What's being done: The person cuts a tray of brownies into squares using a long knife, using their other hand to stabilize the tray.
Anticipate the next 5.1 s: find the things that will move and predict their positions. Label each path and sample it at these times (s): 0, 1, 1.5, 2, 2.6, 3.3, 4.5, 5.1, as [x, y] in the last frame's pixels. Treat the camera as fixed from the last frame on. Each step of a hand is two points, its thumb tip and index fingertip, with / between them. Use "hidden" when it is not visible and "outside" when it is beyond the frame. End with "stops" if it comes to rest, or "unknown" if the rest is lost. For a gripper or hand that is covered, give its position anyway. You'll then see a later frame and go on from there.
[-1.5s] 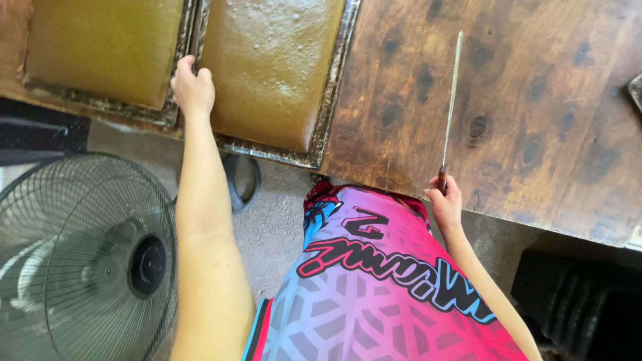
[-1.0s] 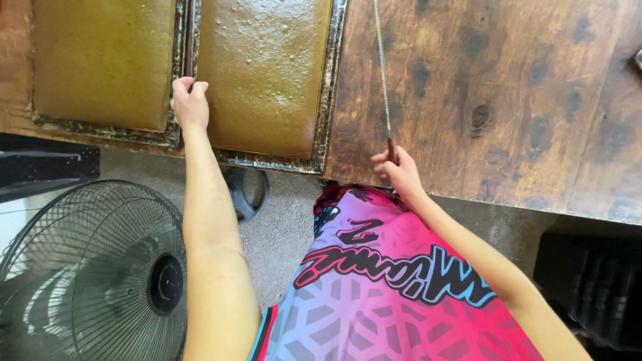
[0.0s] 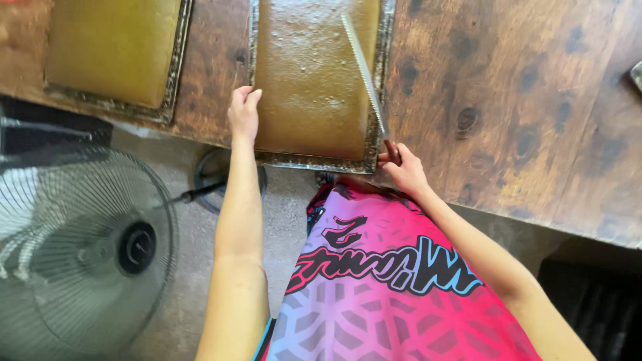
long serrated knife with wooden handle: [370, 90] [489, 77] [465, 29] [397, 40] [397, 44] [395, 45] [445, 45] [401, 51]
metal tray of brownies: [317, 72] [411, 84] [418, 74] [426, 80] stops
left hand: [257, 91]/[250, 88] [348, 121]/[343, 115] [355, 136]/[349, 153] [383, 168]/[347, 126] [383, 171]/[352, 123] stops
right hand: [387, 163]/[388, 154] [485, 152]/[492, 147] [447, 98]/[450, 87] [411, 71]/[395, 84] [410, 75]/[395, 89] [407, 77]/[395, 90] [458, 75]/[441, 88] [415, 82]/[400, 95]

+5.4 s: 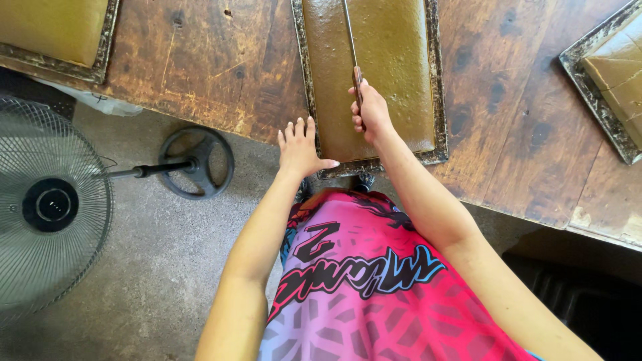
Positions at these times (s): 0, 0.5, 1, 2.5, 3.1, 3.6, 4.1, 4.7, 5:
long serrated knife with wooden handle: [353, 50] [357, 59] [354, 58] [358, 107] [358, 148] [366, 230] [412, 171] [394, 57] [400, 57]
right hand: [365, 82]/[352, 94] [368, 93]/[355, 105] [367, 96]/[355, 112] [369, 140]/[357, 152] [368, 197]/[357, 204] [376, 279]/[365, 282] [429, 216]/[415, 225] [407, 82]/[390, 96] [410, 87]/[394, 99]

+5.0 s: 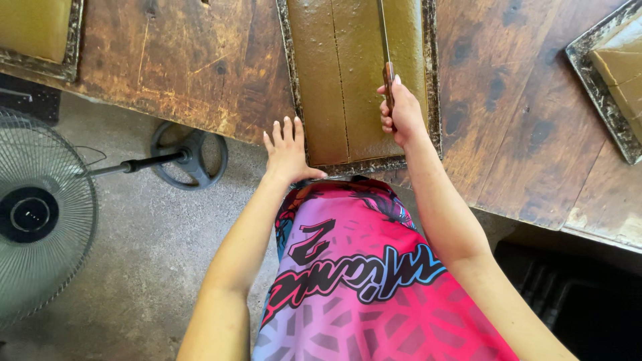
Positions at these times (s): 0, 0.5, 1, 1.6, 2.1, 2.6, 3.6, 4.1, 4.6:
long serrated knife with wooden handle: [386, 48] [382, 38] [376, 33] [377, 50] [381, 97] [381, 119] [383, 107] [418, 213] [443, 149]
metal tray of brownies: [357, 70] [357, 70] [357, 70] [357, 70] [357, 70] [357, 70] [357, 70] [362, 61] [390, 63]
left hand: [323, 178]/[294, 118] [320, 178]/[291, 115] [319, 175]/[289, 111] [321, 172]/[291, 110] [319, 172]/[292, 112] [319, 170]/[291, 109] [373, 142]/[378, 103] [336, 134]/[330, 124] [379, 180]/[360, 185]
right hand: [398, 80]/[382, 93] [392, 71]/[379, 85] [388, 71]/[376, 87] [389, 87]/[377, 102] [392, 137]/[381, 148] [392, 163]/[382, 171] [392, 164]/[386, 168] [435, 266]/[416, 270] [456, 207]/[435, 213]

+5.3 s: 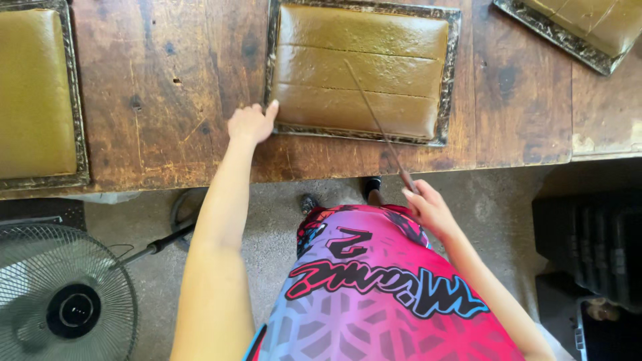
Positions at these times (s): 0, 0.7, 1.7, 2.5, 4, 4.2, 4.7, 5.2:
long serrated knife with wooden handle: [384, 135] [328, 94] [329, 97] [327, 94] [329, 103] [327, 93] [335, 118] [340, 124]
left hand: [274, 102]/[256, 112] [315, 192]/[311, 196] [325, 170]/[295, 142] [331, 164]/[292, 118] [333, 159]/[293, 116] stops
right hand: [408, 192]/[404, 193] [354, 128]/[342, 140] [354, 133]/[344, 145] [356, 130]/[348, 145] [357, 138]/[350, 153] [355, 127]/[349, 143] [362, 153]/[357, 167] [367, 162]/[362, 175]

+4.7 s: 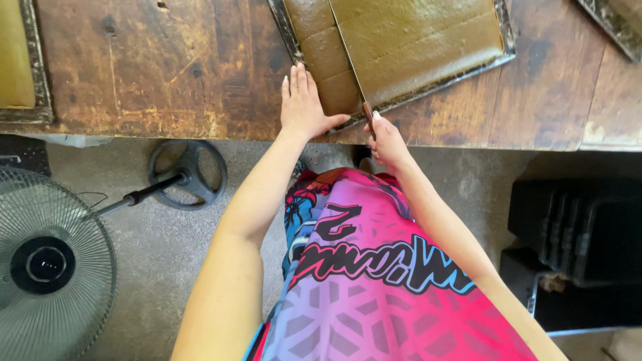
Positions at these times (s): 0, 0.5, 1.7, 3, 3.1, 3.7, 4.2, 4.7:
long serrated knife with wooden handle: [354, 75] [357, 84] [394, 27] [371, 22] [370, 17] [367, 22] [366, 24] [362, 20]
left hand: [347, 119]/[305, 67] [346, 118]/[304, 70] [354, 123]/[323, 69] [364, 98]/[341, 39] [361, 98]/[342, 38] [358, 93]/[334, 32] [356, 92]/[331, 30] [355, 89]/[329, 31]
right hand: [380, 119]/[371, 135] [381, 131]/[373, 144] [416, 69]/[400, 86] [396, 69]/[384, 86] [394, 66]/[382, 84] [391, 73]/[380, 89] [386, 73]/[375, 90] [384, 72]/[373, 88]

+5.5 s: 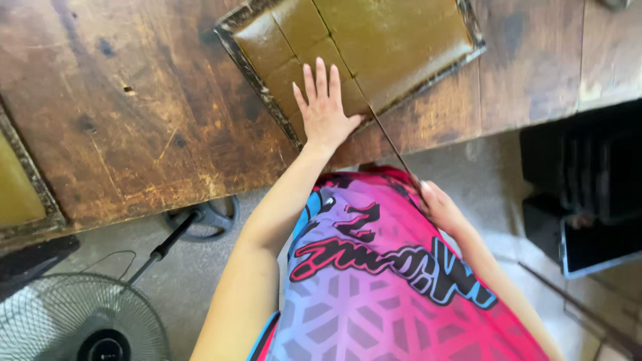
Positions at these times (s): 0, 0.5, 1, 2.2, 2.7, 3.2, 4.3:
long serrated knife with wooden handle: [397, 155] [451, 149] [384, 11] [387, 6] [388, 22] [381, 18] [390, 76]
left hand: [359, 123]/[329, 69] [357, 120]/[327, 65] [369, 118]/[335, 68] [390, 100]/[364, 34] [381, 98]/[365, 33] [380, 98]/[365, 37] [384, 93]/[370, 37]
right hand: [418, 196]/[416, 192] [484, 182]/[466, 198] [410, 47]/[395, 66] [416, 54]/[403, 73] [418, 67]/[405, 85] [411, 66]/[400, 83] [415, 133]/[410, 123]

